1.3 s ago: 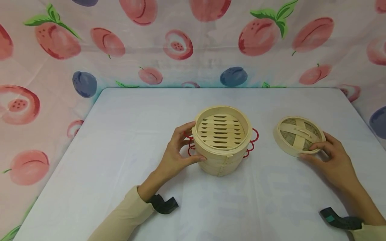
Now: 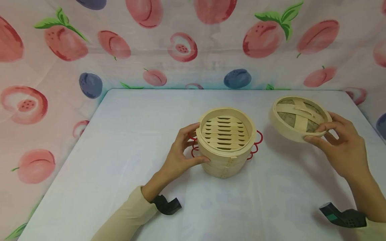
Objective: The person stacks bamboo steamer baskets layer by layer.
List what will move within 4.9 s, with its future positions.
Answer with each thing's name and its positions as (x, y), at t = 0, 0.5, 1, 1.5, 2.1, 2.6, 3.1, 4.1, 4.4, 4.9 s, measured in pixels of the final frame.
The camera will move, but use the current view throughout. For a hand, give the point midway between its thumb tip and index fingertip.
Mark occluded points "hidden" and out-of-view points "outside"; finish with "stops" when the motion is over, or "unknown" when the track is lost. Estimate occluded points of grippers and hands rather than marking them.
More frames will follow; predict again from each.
woven bamboo steamer lid: (300, 117) (292, 112) (278, 111) (266, 111) (252, 113) (242, 115) (236, 117) (228, 123) stops
right hand: (312, 135) (306, 129) (293, 129) (281, 129) (266, 132) (257, 135) (252, 137) (243, 145) (243, 146) (240, 147)

